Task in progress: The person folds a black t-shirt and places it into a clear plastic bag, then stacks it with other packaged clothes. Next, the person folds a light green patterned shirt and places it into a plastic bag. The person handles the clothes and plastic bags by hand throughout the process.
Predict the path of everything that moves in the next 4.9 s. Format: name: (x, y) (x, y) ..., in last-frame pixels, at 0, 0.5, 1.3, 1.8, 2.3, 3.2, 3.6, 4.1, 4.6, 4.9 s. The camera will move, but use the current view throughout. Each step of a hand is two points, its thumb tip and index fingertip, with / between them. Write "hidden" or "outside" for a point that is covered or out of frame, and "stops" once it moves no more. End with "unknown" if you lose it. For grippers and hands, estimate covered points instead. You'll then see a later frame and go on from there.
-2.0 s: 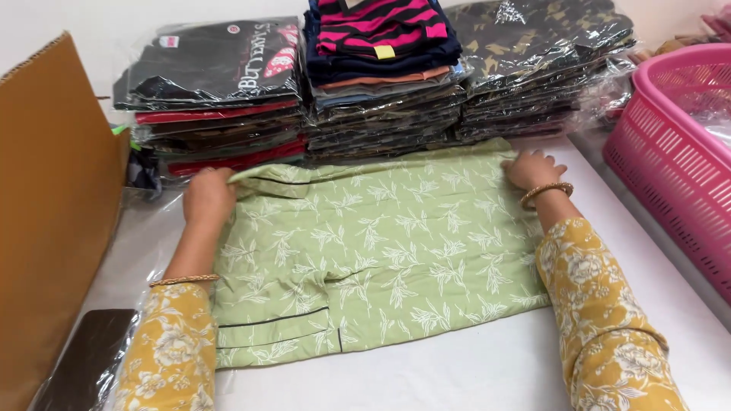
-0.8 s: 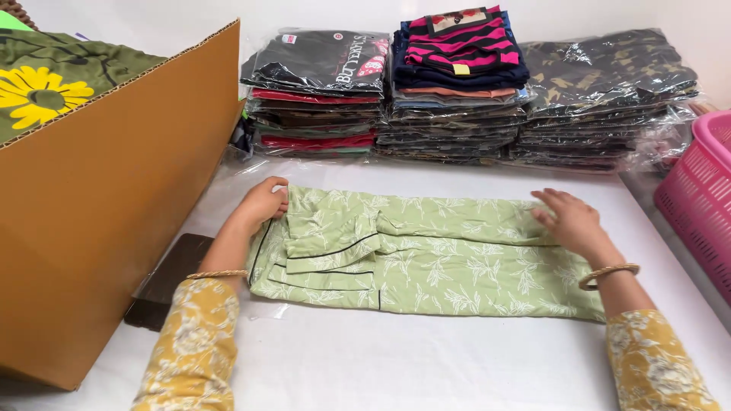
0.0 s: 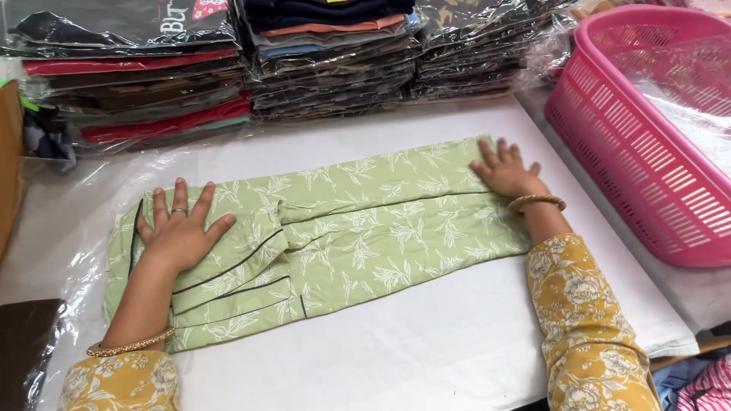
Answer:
light green patterned shirt: (331, 237) (339, 229) (345, 230) (354, 225) (350, 222) (325, 229) (325, 221) (285, 237) (276, 242) (267, 243)
left hand: (233, 219)/(210, 184) (206, 208)/(197, 181) (177, 174)/(213, 181) (115, 165)/(168, 166) (278, 201)/(264, 177) (477, 240)/(468, 210) (536, 222)/(536, 212) (369, 254)/(355, 235) (442, 284)/(430, 248) (451, 267)/(462, 246)
right hand: (470, 163)/(479, 142) (463, 176)/(460, 148) (264, 264)/(248, 256) (239, 195)/(245, 189) (283, 208)/(283, 180) (493, 160)/(509, 155) (505, 162)/(509, 144) (398, 126)/(400, 119) (409, 175)/(395, 161) (435, 167)/(410, 150)

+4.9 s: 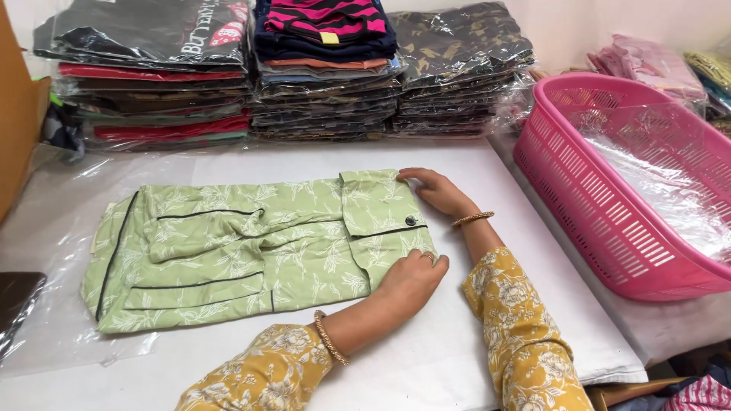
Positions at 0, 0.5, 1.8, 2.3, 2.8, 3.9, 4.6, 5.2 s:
light green patterned shirt: (263, 245) (267, 248) (239, 255) (225, 253) (322, 183) (350, 245) (344, 237) (343, 243)
left hand: (429, 280)/(440, 260) (444, 275)/(450, 263) (165, 296)/(144, 292) (138, 304)/(121, 298) (216, 138)/(210, 120) (265, 242)/(265, 240) (275, 236)/(274, 214) (277, 234)/(287, 209)
right hand: (422, 190)/(401, 174) (418, 190)/(402, 176) (183, 176)/(171, 173) (193, 168)/(192, 159) (403, 117)/(393, 105) (426, 227)/(421, 218) (403, 214)/(403, 215) (399, 214)/(398, 191)

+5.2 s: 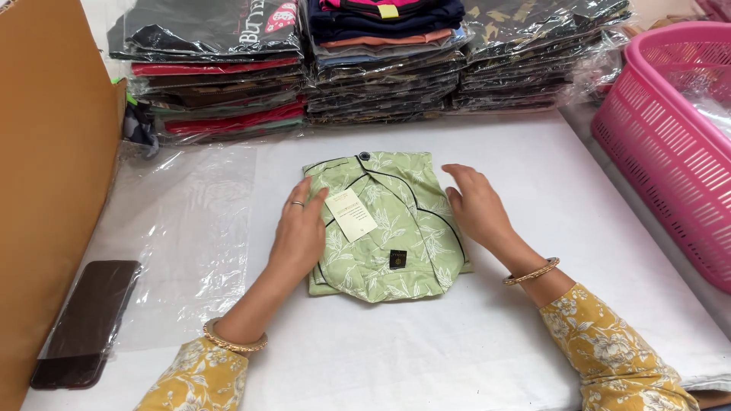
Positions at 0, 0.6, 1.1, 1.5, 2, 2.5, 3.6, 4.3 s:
left hand: (317, 217)/(326, 192) (432, 244)/(433, 208) (436, 260)/(440, 222) (442, 266)/(439, 218) (448, 265)/(451, 227) (350, 178)/(341, 156) (315, 231)/(316, 215) (315, 185)/(304, 167)
right hand: (443, 195)/(442, 169) (427, 155)/(435, 162) (423, 156)/(430, 163) (426, 154)/(430, 155) (431, 144)/(436, 146) (390, 173)/(392, 150) (451, 209)/(442, 192) (432, 167)/(433, 156)

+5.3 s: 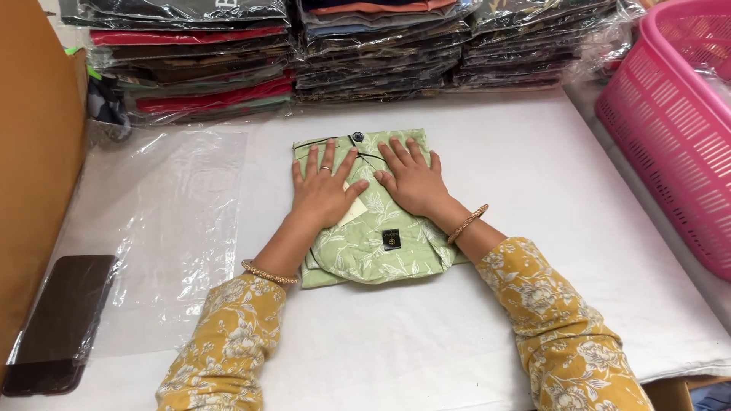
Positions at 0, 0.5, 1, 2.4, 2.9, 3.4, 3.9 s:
light green patterned shirt: (375, 209) (377, 213) (374, 213) (382, 226) (379, 226) (387, 235) outside
left hand: (367, 178)/(354, 148) (312, 240)/(306, 217) (307, 265)/(302, 256) (327, 253)/(309, 241) (324, 248)/(305, 219) (297, 238)/(307, 206) outside
right hand: (380, 167)/(385, 140) (438, 166)/(426, 159) (437, 198)/(425, 194) (431, 219)/(449, 190) (432, 226)/(431, 186) (453, 207)/(434, 195) outside

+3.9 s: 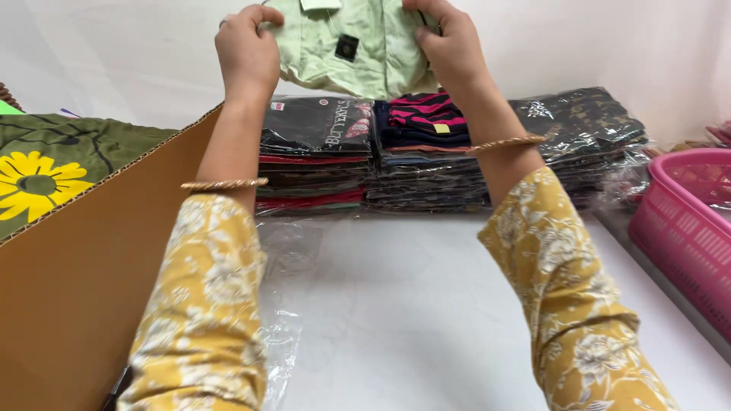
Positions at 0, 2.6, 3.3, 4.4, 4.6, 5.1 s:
light green patterned shirt: (352, 40) (299, 118) (299, 118) (299, 118) (299, 118) (307, 123)
clear plastic bag: hidden outside (445, 288) (422, 316) (416, 323) (409, 317)
left hand: (268, 46)/(283, 29) (444, 400)/(454, 350) (402, 311)/(367, 273) (411, 390)/(418, 353) (382, 342)/(378, 322) (328, 156)/(339, 140)
right hand: (413, 40)/(401, 16) outside (447, 349)/(444, 341) (520, 339)/(497, 311) (497, 371)/(469, 342) (449, 359)/(432, 332)

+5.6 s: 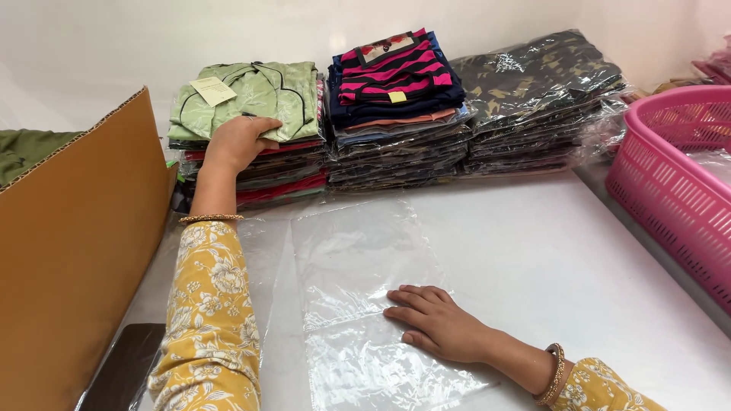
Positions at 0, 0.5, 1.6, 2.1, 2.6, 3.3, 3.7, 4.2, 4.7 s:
light green patterned shirt: (246, 103) (269, 109) (355, 306) (382, 291) (363, 272) (532, 221) (521, 233) (525, 234) (589, 207)
clear plastic bag: (371, 299) (371, 299) (371, 299) (371, 299) (371, 299) (351, 268) (350, 290) (356, 288) (332, 227)
left hand: (277, 145)/(278, 124) (285, 133)/(293, 125) (302, 324)/(289, 315) (331, 341)/(305, 304) (390, 352)/(382, 332) (373, 340)/(376, 330) (371, 359)/(369, 339) (368, 368)/(376, 352) (285, 265)/(283, 266)
right hand: (402, 337)/(387, 312) (403, 335)/(388, 311) (386, 286)/(391, 268) (423, 279)/(418, 240) (347, 284)/(365, 260) (541, 221)/(542, 192) (530, 229)/(536, 208) (537, 236)/(545, 216) (605, 208)/(614, 184)

